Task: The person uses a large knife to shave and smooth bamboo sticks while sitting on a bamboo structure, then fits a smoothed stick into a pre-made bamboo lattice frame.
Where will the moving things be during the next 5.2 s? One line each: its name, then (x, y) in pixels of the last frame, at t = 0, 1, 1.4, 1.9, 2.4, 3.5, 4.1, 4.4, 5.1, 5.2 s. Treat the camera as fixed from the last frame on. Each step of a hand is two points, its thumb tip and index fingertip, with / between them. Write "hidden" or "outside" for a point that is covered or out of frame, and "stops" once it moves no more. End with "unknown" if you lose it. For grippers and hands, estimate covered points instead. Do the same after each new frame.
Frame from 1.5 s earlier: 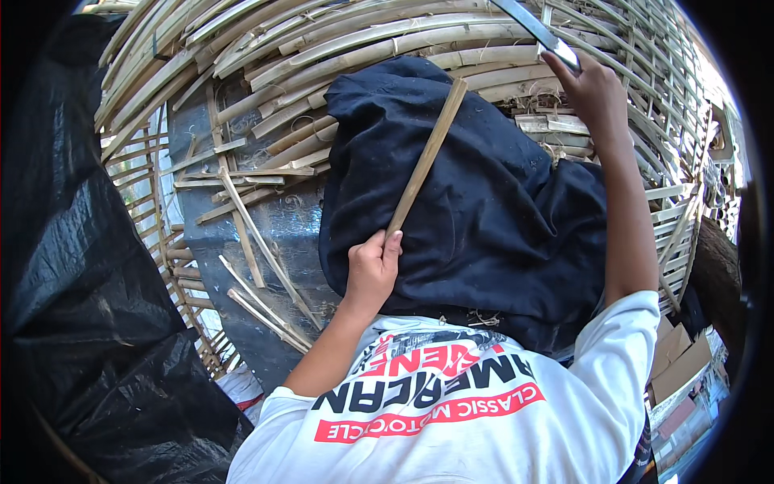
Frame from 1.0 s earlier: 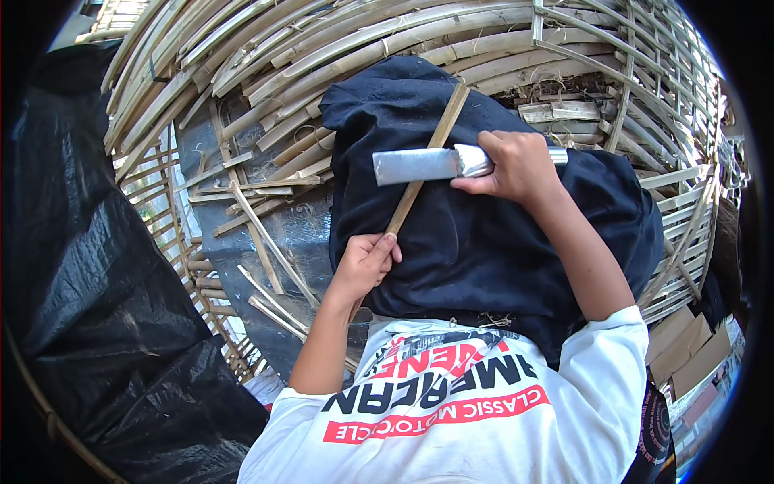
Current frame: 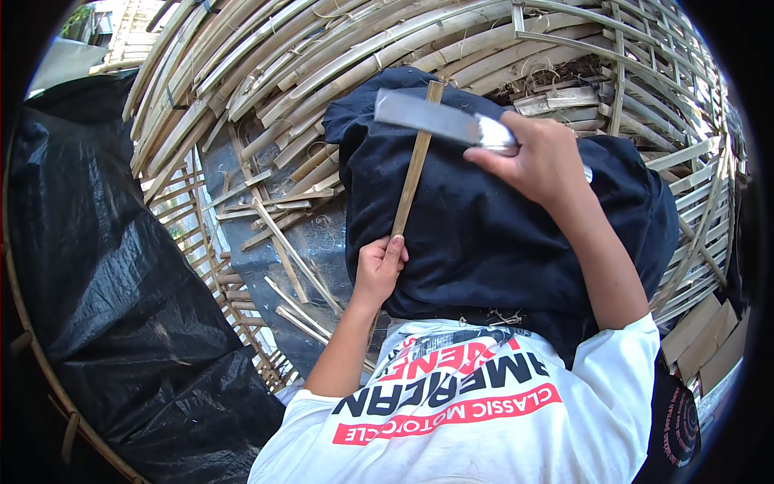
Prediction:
large steel knife: (480, 131) (469, 100) (457, 120) (491, 105) (479, 88) (546, 306) (550, 331) stops
flat bamboo stick: (405, 206) (408, 197) (406, 197) (406, 199) (407, 197) (451, 114) (648, 42) (660, 72) (684, 156) (679, 158)
bamboo lattice frame: (605, 30) (605, 30) (605, 30) (605, 30) (605, 30) (605, 30) (605, 30) (605, 30) outside outside
left hand: (398, 236)/(403, 261) (403, 226)/(409, 252) (400, 224)/(406, 249) (400, 225)/(408, 251) (401, 224)/(408, 249) (438, 162)/(472, 184) unknown
right hand: (464, 153)/(510, 138) (457, 117)/(502, 102) (443, 151)/(489, 125) (474, 129)/(514, 120) (463, 108)/(502, 94) (568, 327)/(585, 309) (635, 223)/(630, 209) (659, 248)/(646, 243) (666, 308)/(662, 258) (661, 323)/(659, 264)

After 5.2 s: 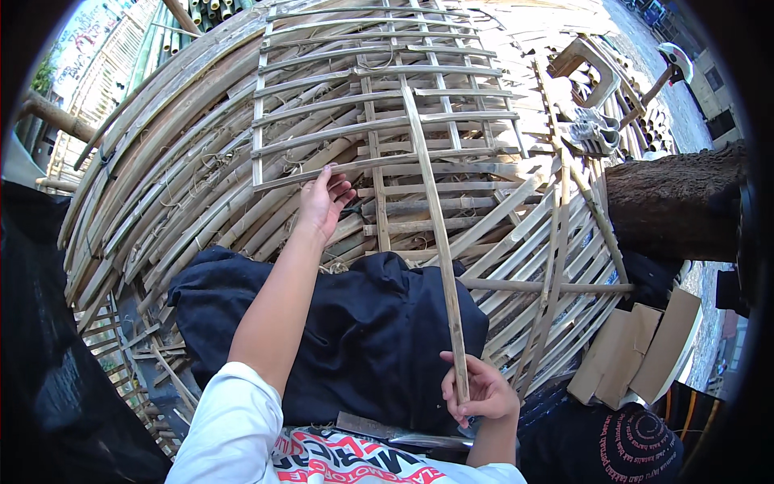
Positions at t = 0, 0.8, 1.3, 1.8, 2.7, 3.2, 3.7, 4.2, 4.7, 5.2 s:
flat bamboo stick: (443, 242) (443, 281) (409, 212) (382, 122) (368, 96) stops
bamboo lattice frame: (383, 83) (376, 64) (367, 62) (371, 79) (369, 92) stops
left hand: (325, 167)/(336, 166) (307, 144)/(320, 144) (297, 139)/(313, 137) (296, 149)/(312, 147) (299, 167)/(314, 165) (306, 176)/(321, 177) (316, 177)/(332, 175) (316, 179)/(330, 176) (319, 178)/(335, 176) (323, 173)/(340, 172)
right hand: (463, 411)/(445, 356) (497, 459)/(477, 421) (449, 377)/(434, 331) (374, 211)/(379, 182) (356, 176)/(355, 163) (362, 177)/(356, 179) (369, 171)/(359, 172) (366, 172)/(358, 174) (373, 176)/(373, 177) (374, 177)/(375, 176)

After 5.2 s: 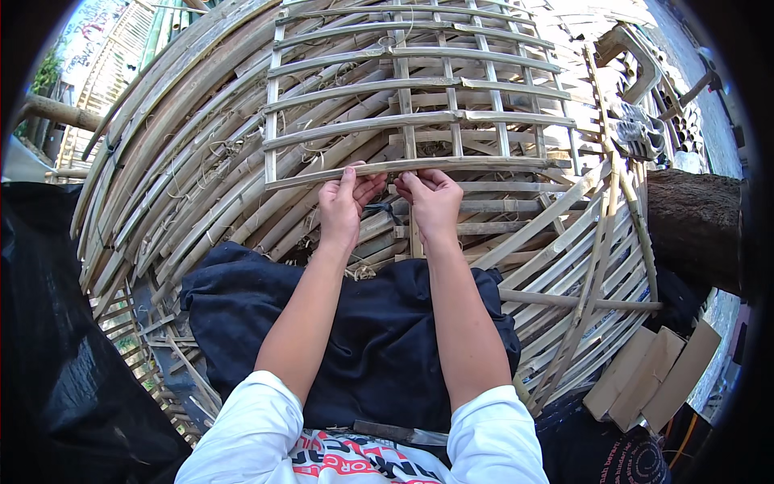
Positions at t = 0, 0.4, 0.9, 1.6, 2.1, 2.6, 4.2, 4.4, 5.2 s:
bamboo lattice frame: (408, 71) (406, 69) (410, 72) (418, 73) (418, 72) (414, 73) (427, 72) stops
left hand: (347, 166)/(366, 164) (345, 168)/(365, 164) (345, 166)/(365, 163) (352, 165)/(368, 163) (356, 166)/(370, 164) (353, 166)/(369, 163) (394, 179)/(420, 144) (395, 179)/(416, 142) (427, 72)/(401, 65)

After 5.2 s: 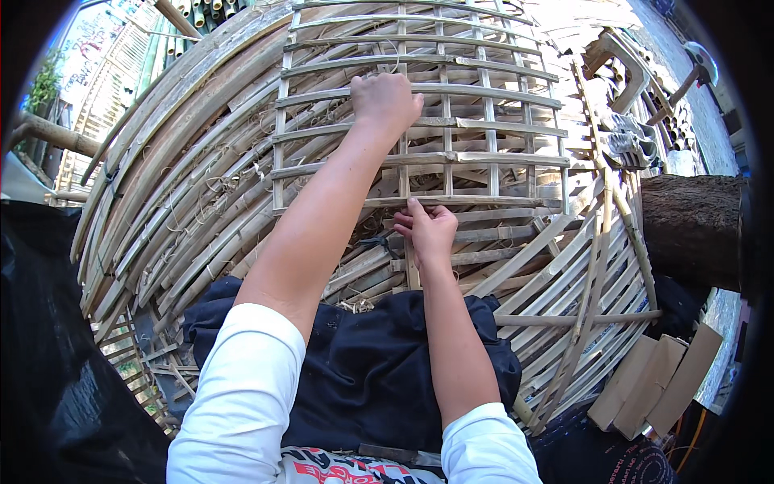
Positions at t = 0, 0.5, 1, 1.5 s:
left hand: (418, 102)/(391, 96) (412, 105)/(393, 96) (401, 100)/(397, 96) (406, 99)/(394, 94)

